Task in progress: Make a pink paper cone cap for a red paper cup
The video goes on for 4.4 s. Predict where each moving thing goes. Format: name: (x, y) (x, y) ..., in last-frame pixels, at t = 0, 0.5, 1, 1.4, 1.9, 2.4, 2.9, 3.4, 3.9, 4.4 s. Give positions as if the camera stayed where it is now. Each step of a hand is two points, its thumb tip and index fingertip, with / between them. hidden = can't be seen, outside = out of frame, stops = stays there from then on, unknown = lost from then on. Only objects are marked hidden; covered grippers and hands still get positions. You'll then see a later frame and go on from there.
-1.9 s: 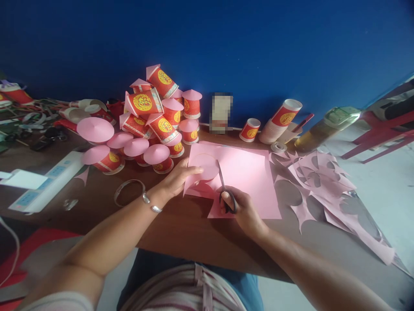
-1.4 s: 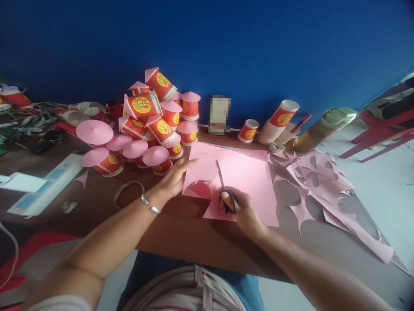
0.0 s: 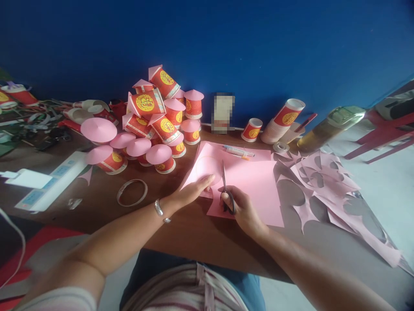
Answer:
large pink paper sheet: (239, 186) (239, 187) (237, 190) (235, 193) (234, 196) (233, 201) (233, 204) (233, 206) stops
left hand: (218, 176)/(209, 189) (217, 175)/(206, 190) (212, 173)/(204, 189) (211, 172)/(201, 188) (210, 172)/(200, 187) (209, 170)/(198, 185) (209, 170)/(195, 184) (210, 173)/(195, 185) (208, 169)/(193, 180) (210, 167)/(195, 174)

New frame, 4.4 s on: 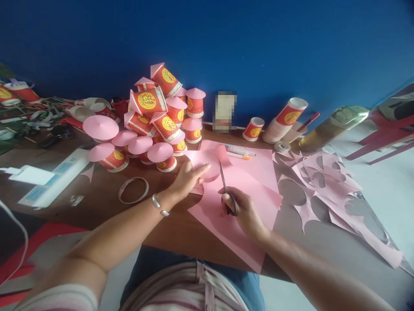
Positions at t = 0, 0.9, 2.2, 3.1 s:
left hand: (211, 165)/(196, 173) (214, 171)/(199, 180) (213, 170)/(199, 169) (208, 162)/(201, 164)

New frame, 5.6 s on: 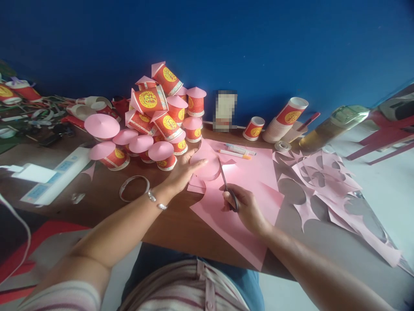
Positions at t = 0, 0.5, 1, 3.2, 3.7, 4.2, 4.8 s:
left hand: (206, 161)/(203, 155) (205, 156)/(204, 153) (207, 156)/(203, 157) (213, 164)/(212, 166) (213, 163)/(209, 167) (212, 163)/(209, 163) (210, 161)/(208, 162)

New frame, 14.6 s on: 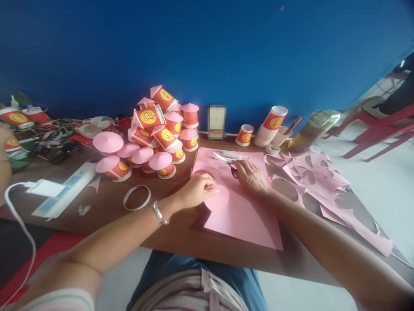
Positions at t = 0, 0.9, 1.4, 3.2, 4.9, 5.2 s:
black-handled scissors: (233, 167) (239, 154) (240, 156) (237, 157) (231, 163) (231, 163)
pink paper circle: hidden (222, 157) (228, 159) (215, 155) stops
right hand: (236, 170)/(231, 164) (236, 158)/(237, 154) (234, 160)/(238, 156) (234, 162)/(234, 158) (231, 168)/(227, 164) (230, 167)/(227, 164)

